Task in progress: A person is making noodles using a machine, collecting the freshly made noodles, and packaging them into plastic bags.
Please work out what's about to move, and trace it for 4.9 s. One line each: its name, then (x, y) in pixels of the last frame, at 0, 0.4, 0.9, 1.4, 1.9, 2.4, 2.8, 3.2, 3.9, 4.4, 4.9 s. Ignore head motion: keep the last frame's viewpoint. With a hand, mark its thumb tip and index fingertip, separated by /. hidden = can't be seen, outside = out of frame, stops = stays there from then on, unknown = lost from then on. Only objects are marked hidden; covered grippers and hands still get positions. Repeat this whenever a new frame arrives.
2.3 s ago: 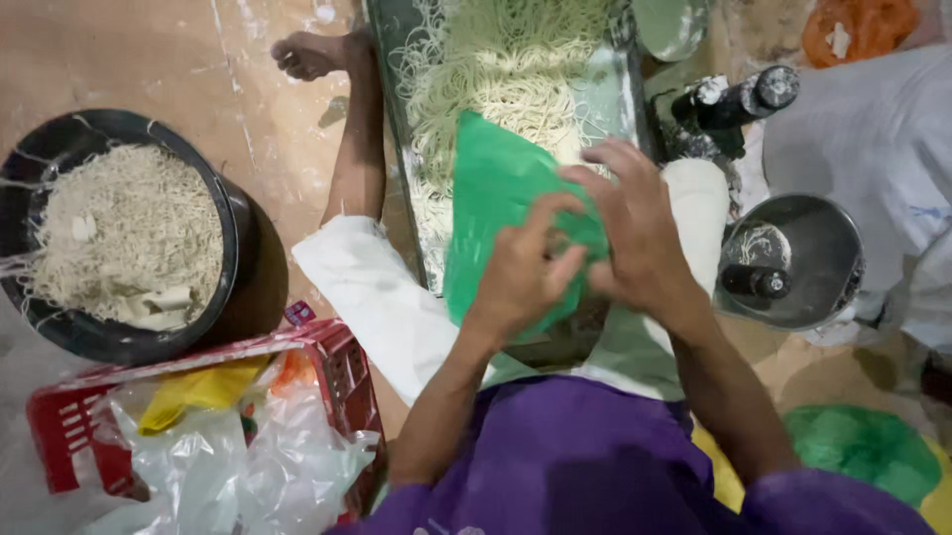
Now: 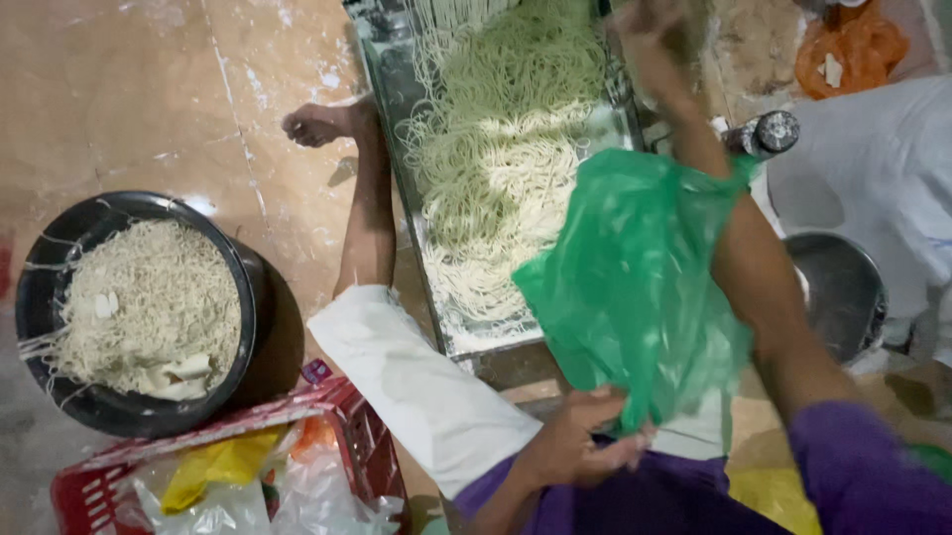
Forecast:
green plastic bag: (640, 282) (541, 249) (590, 329) (643, 249) (629, 231) (605, 246) (568, 276) (594, 381) (605, 385) (560, 417) (596, 408)
bunch of fresh long noodles: (498, 178) (486, 134) (494, 222) (500, 216) (500, 216) (500, 216) (481, 198) (505, 217) (515, 200) stops
left hand: (646, 446)/(644, 435) (563, 362)/(568, 359) (588, 402)/(587, 411) (659, 361)/(665, 357) (642, 342)/(652, 337) (661, 389)/(668, 387) (637, 402)/(642, 400) (542, 443)/(587, 374) outside/(682, 460) outside/(692, 514) outside/(680, 518)
right hand: (643, 30)/(644, 17) (466, 78)/(486, 26) (504, 264)/(502, 236) (644, 62)/(647, 76) (638, 72)/(642, 85) outside (466, 156)/(454, 104) (560, 302)/(537, 291) (540, 260)/(519, 203) (449, 352)/(439, 318) (577, 322)/(603, 304)

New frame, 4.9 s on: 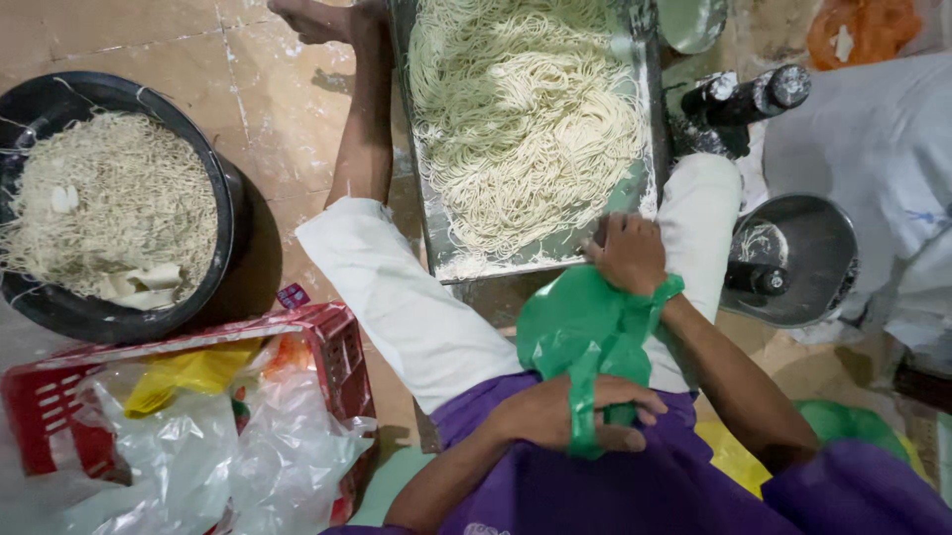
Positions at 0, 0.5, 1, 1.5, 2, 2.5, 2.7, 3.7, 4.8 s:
green plastic bag: (588, 330) (512, 354) (500, 349) (503, 342) (465, 340) (498, 333) (594, 319) (551, 297) (552, 295)
small clump of noodle scraps: (464, 267) (452, 265) (437, 275) (404, 236) (354, 178) hidden hidden hidden hidden
left hand: (645, 453)/(665, 422) (623, 459)/(639, 423) (587, 405)/(593, 391) (580, 389)/(585, 376) (541, 436)/(561, 394) (417, 384)/(446, 318) (519, 362)/(537, 291) (488, 228)/(510, 229) (495, 227)/(512, 228)
right hand: (573, 254)/(601, 240) (452, 299)/(469, 263) (435, 295)/(445, 283) (422, 285)/(448, 287) (366, 220)/(344, 150) (554, 253)/(515, 259) (587, 295)/(562, 306) (556, 231)/(556, 229) (556, 228)/(557, 227)

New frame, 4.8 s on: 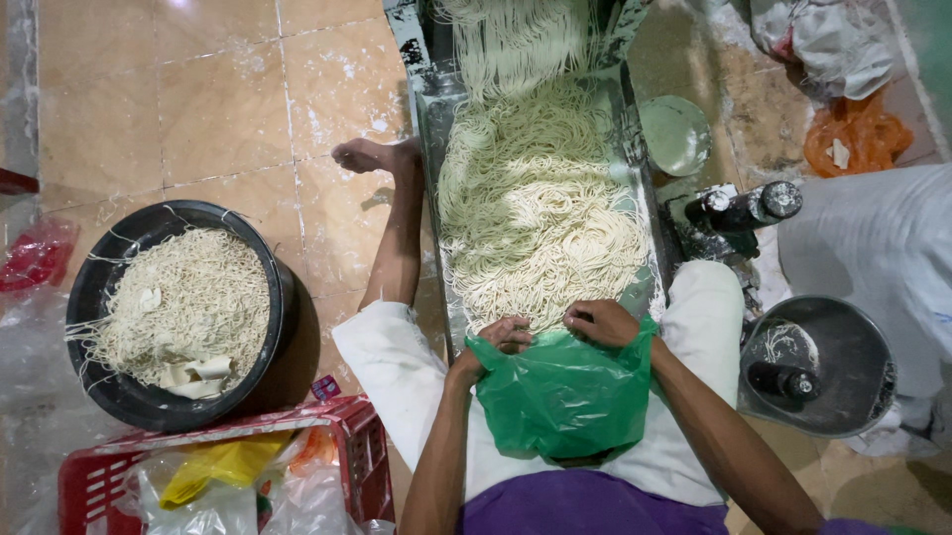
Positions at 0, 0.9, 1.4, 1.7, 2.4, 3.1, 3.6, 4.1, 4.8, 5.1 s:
green plastic bag: (565, 395) (563, 396) (564, 395) (565, 394) (565, 394) (571, 397) (665, 283) (663, 294) (601, 249) (561, 177)
left hand: (509, 329)/(526, 329) (513, 329)/(527, 329) (514, 330)/(527, 328) (514, 330)/(526, 329) (514, 330)/(527, 329) (522, 337)/(539, 329) (644, 282)/(627, 244) (638, 304)/(643, 271) (590, 306)/(603, 266) (584, 230)/(574, 210)
right hand: (565, 331)/(568, 329) (566, 329)/(567, 332) (565, 330)/(567, 330) (566, 331)/(567, 331) (566, 331)/(567, 329) (571, 329)/(568, 325) (652, 143)/(653, 135) (669, 108)/(667, 111) (499, 92)/(495, 47) (471, 43)/outside

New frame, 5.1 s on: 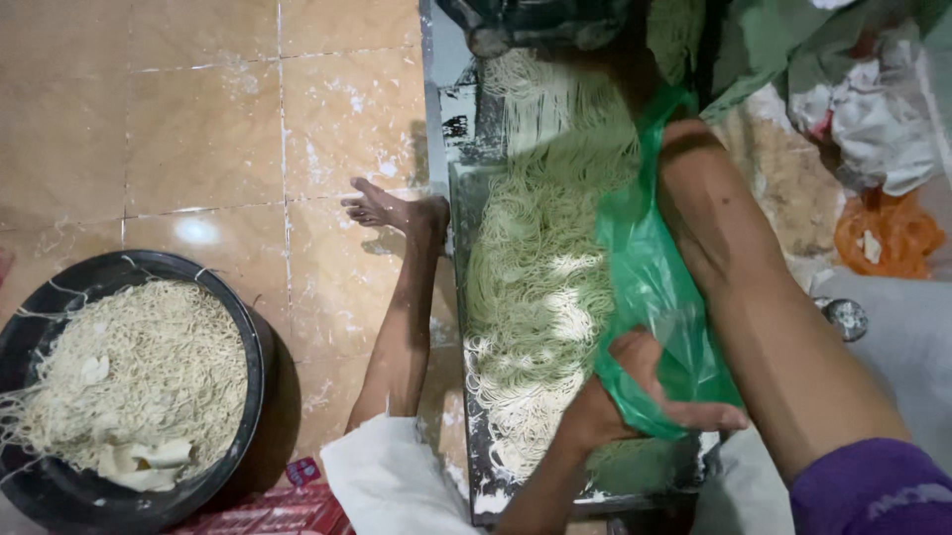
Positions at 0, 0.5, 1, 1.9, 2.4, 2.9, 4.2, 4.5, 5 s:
green plastic bag: (657, 297) outside (647, 531) (614, 487) (604, 493) (596, 480) (584, 470) (582, 481) (588, 456)
bunch of fresh long noodles: (538, 305) (538, 305) (538, 305) (565, 311) (571, 349) (594, 322) (571, 334) (567, 365) (602, 333)
left hand: (743, 430)/(691, 361) outside (571, 485)/(576, 445) (543, 362)/(552, 359) (558, 378)/(537, 394) (534, 384)/(532, 359) (572, 370)/(559, 353) (575, 336)/(537, 330) (548, 332)/(562, 323)
right hand: (533, 100)/(553, 33) (561, 231)/(561, 189) (663, 450)/(659, 411) (592, 335)/(625, 268) (634, 382)/(652, 346) (667, 436)/(644, 385) (600, 391)/(582, 354) (622, 403)/(628, 370) (624, 391)/(622, 335)

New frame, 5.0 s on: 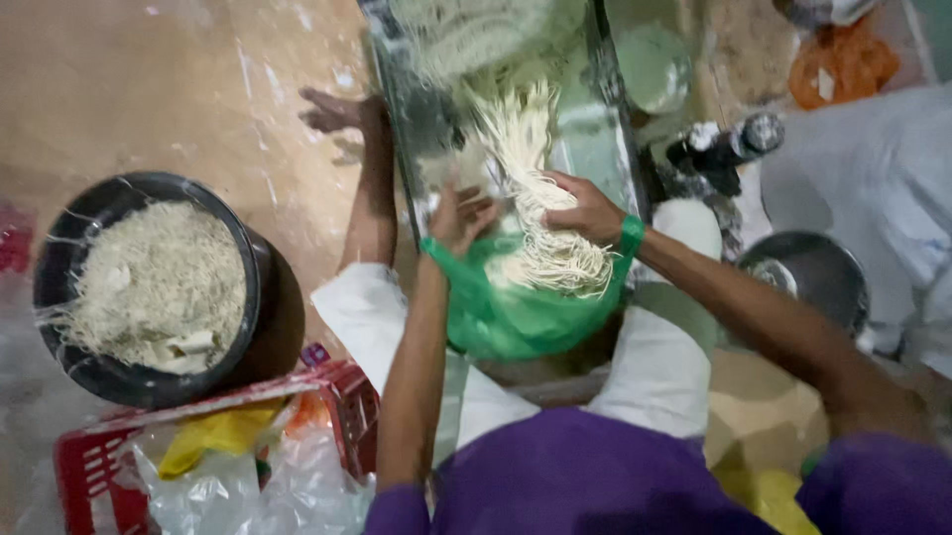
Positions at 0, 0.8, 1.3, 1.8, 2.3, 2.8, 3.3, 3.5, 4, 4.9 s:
green plastic bag: (524, 305) (530, 337) (531, 349) (553, 366) (533, 305) (535, 289) (560, 293) (536, 300) (533, 290) (534, 306)
bunch of fresh long noodles: (538, 208) (476, 242) (534, 203) (494, 236) (451, 226) (597, 196) (512, 222) (481, 207) (624, 241) (541, 205)
left hand: (474, 201)/(491, 196) (478, 261)/(468, 255) (472, 223)/(515, 236) (512, 306)/(516, 288) (434, 268)/(441, 234) (490, 373)/(484, 310) (511, 195)/(526, 208) (495, 239)/(483, 231) (527, 373)/(538, 332) (530, 342)/(504, 306)
right hand: (546, 242)/(544, 197) (562, 340)/(548, 319) (536, 285)/(546, 282) (631, 379)/(594, 361) (625, 322)/(593, 313) (664, 170)/(623, 178) (556, 374)/(547, 342) (555, 253)/(519, 251) (641, 229)/(639, 249) (606, 145)/(517, 144)

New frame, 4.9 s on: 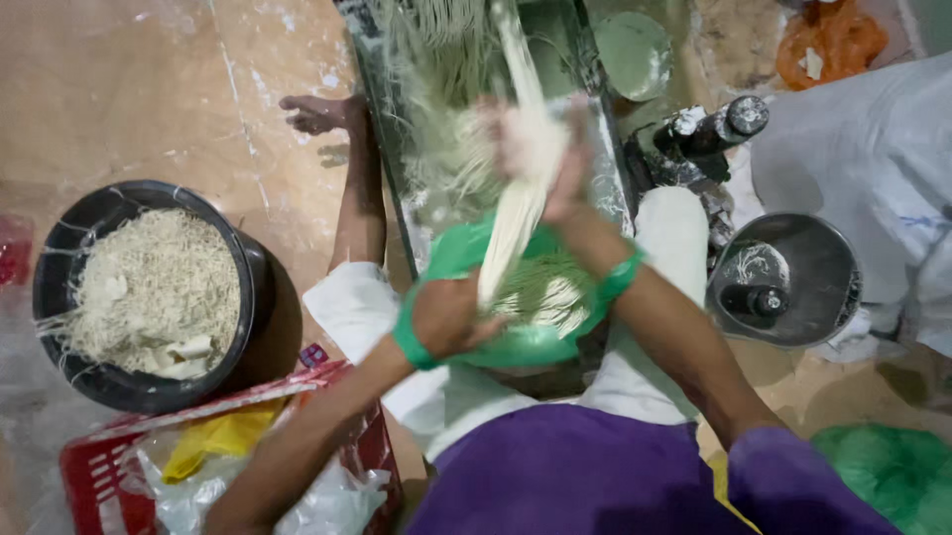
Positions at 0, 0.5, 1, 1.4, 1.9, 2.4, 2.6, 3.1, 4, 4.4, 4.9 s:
green plastic bag: (521, 294) (532, 306) (525, 284) (483, 292) (541, 292) (518, 290) (517, 295) (531, 291) (512, 280) (517, 285) (519, 293)
bunch of fresh long noodles: (524, 193) (540, 223) (431, 218) (483, 219) (576, 226) (453, 214) (484, 214) (586, 229) (433, 216) (500, 162) (591, 243)
left hand: (519, 330)/(493, 296) (514, 231)/(540, 242) (450, 251)/(444, 248) (536, 320)/(533, 286) (518, 291)/(542, 275) (455, 220)/(447, 200) (498, 308)/(492, 271) (513, 265)/(531, 264) (440, 269)/(434, 235) (483, 314)/(495, 259) (450, 303)/(494, 282)
right hand: (583, 130)/(496, 133) (549, 336)/(543, 306) (635, 287)/(564, 272) (575, 132)/(506, 185) (599, 232)/(615, 250) (547, 284)/(522, 258) (517, 158)/(433, 176) (598, 242)/(609, 268) (603, 192)/(532, 224) (574, 85)/(479, 92) (611, 311)/(611, 315)

